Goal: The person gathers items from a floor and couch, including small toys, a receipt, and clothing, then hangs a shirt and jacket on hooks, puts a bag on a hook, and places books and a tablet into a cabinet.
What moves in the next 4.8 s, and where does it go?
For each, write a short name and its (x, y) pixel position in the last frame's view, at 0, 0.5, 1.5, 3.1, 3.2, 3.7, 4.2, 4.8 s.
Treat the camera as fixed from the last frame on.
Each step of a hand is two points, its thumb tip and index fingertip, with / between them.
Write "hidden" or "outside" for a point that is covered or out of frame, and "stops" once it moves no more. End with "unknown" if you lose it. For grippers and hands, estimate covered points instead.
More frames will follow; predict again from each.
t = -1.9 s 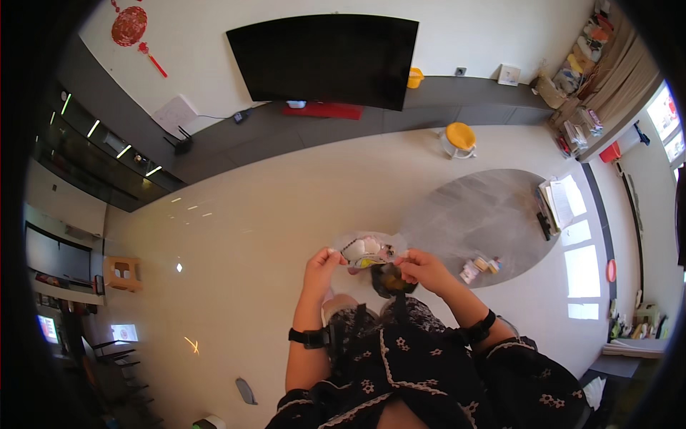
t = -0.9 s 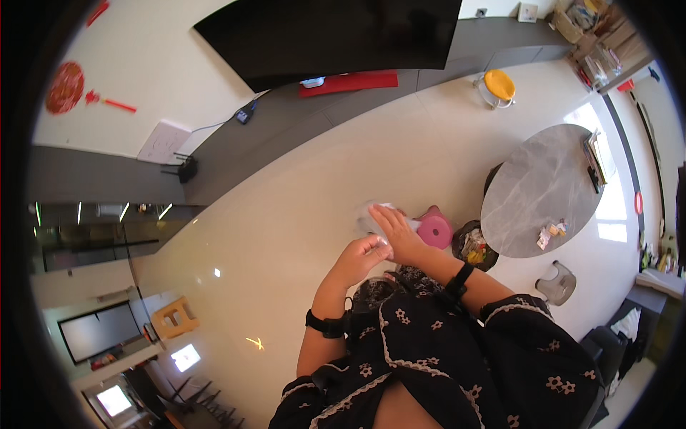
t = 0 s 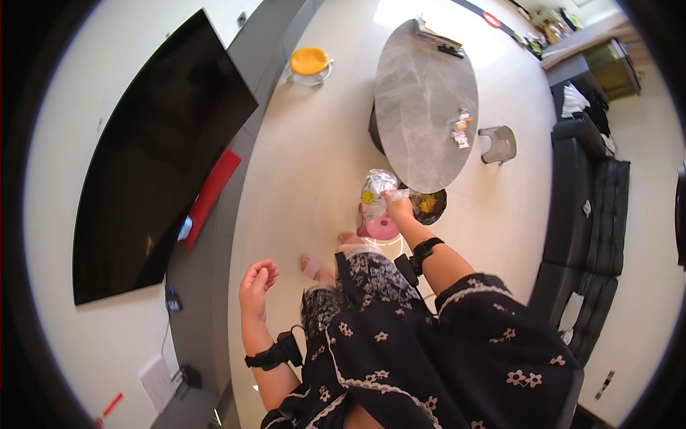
clear plastic bag of small items: (377, 193) (425, 159) (437, 130) stops
left hand: (263, 268)/(269, 264) (281, 235)/(286, 234) (275, 222)/(280, 222) (357, 237)/(359, 239) (358, 234)/(360, 236) (351, 198)/(355, 198) (347, 194)/(351, 194) (346, 215)/(348, 215)
right hand: (382, 192)/(385, 195) (440, 153)/(441, 152) (406, 251)/(405, 250) (387, 217)/(385, 214) (378, 213)/(377, 211) (382, 204)/(383, 212) (376, 205)/(376, 207) (420, 224)/(418, 225)

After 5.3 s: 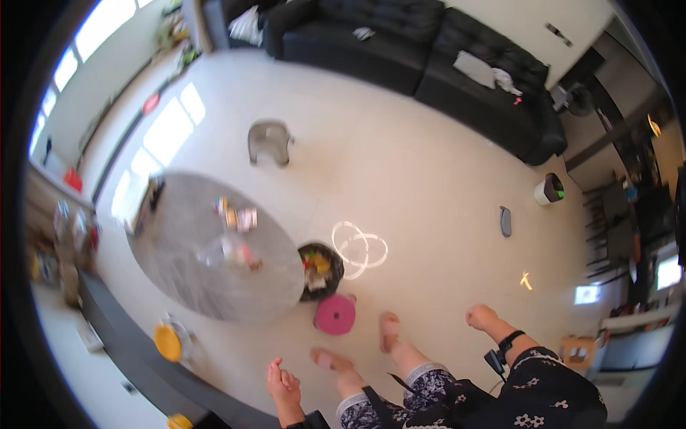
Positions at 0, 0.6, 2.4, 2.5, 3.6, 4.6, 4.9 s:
pink bubble wand toy: (518, 101) (518, 101) (518, 101) (518, 101) (518, 101) (511, 95) (542, 120)
flat white bunny cutout: hidden (488, 144) (488, 144) (488, 144) (488, 144) (506, 159) (546, 153)
left hand: (273, 365)/(280, 361) (376, 244)/(391, 254) (474, 60)/(475, 60) (477, 59)/(478, 59) (512, 104)/(509, 103) (509, 97)/(506, 96) (538, 118)/(536, 120)
right hand: (469, 320)/(469, 322) (501, 328)/(498, 327) (528, 135)/(527, 137) (528, 136)/(527, 138) (508, 146)/(509, 148) (507, 158)/(505, 161) (547, 152)/(545, 155)

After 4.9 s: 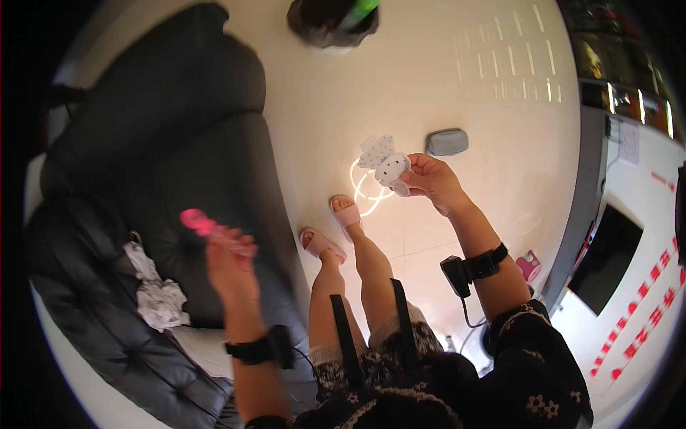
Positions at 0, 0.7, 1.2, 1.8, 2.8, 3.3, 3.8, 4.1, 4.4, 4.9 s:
pink bubble wand toy: (212, 230) (570, 427) (544, 400) (529, 400) (553, 385) (539, 348) (524, 330) stops
flat white bunny cutout: (386, 164) hidden outside (526, 419) (552, 384) (534, 350) (519, 329) stops
left hand: (218, 243)/(219, 233) (533, 413)/(536, 401) (527, 395)/(527, 383) (518, 393)/(515, 389) (558, 359)/(553, 357) (559, 335)/(555, 332) (552, 334)/(548, 331) (552, 335)/(549, 332) (558, 334)/(554, 331) (561, 340)/(560, 335)
right hand: (400, 176)/(396, 169) (543, 410)/(556, 387) (522, 401)/(523, 391) (509, 397)/(510, 390) (538, 381)/(543, 374) (526, 343)/(524, 341) (512, 324)/(509, 323) (511, 327)/(509, 326) (507, 335)/(506, 333) (504, 343)/(503, 343)

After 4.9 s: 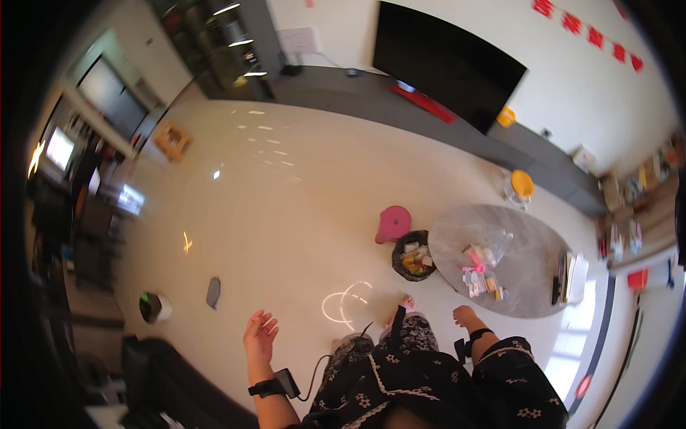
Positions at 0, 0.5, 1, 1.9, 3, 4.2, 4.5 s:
small white coiled cable: hidden hidden hidden hidden hidden (162, 403) (153, 388)
left hand: (256, 318)/(261, 312) outside/(228, 423) (209, 424)/(210, 419) (184, 428)/(184, 426) outside outside (193, 427)/(194, 427)
right hand: (454, 321)/(454, 323) (361, 314)/(365, 316) (295, 290)/(297, 287) (217, 308)/(216, 307) (112, 350)/(113, 350) (163, 404)/(165, 403) (152, 388)/(155, 387)

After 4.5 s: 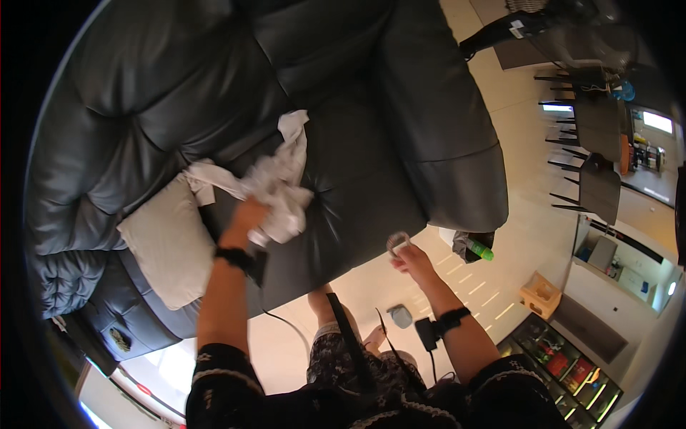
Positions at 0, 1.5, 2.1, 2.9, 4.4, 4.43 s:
white cloth garment with visor: (273, 191) (630, 225) (629, 133) (644, 113) (657, 117) (656, 118)
small white coiled cable: (398, 242) (486, 330) (553, 266) (644, 158) hidden hidden
left hand: (269, 210)/(268, 206) (639, 218)/(634, 211) (632, 125)/(624, 121) (647, 109)/(641, 102) (650, 117)/(645, 108) (649, 118)/(645, 109)
right hand: (399, 247)/(395, 251) (485, 332)/(479, 334) (554, 267)/(549, 273) (644, 161)/(643, 162) (656, 124)/(658, 113) (655, 122)/(656, 111)

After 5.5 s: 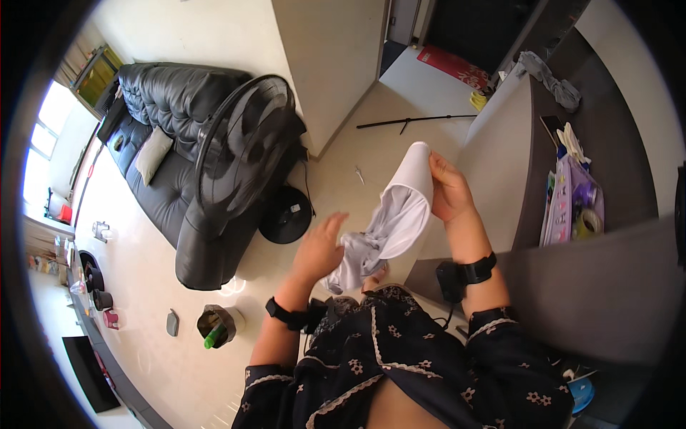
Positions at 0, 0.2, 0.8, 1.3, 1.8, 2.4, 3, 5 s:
white cloth garment with visor: (391, 220) (400, 182) (471, 137) (446, 85) (438, 39) (457, 26) (537, 6) (554, 27)
left hand: (342, 249)/(347, 220) (392, 170)/(396, 133) (459, 93)/(459, 94) (452, 34)/(450, 37) outside/(455, 4) (467, 2)/(470, 5) (482, 2)/(486, 9) (507, 8)/(508, 14)
right hand: (433, 158)/(414, 155) (433, 138)/(420, 136) (483, 103)/(482, 102) (463, 52)/(460, 42) (463, 7)/(457, 7) outside outside (576, 21)/(578, 22)

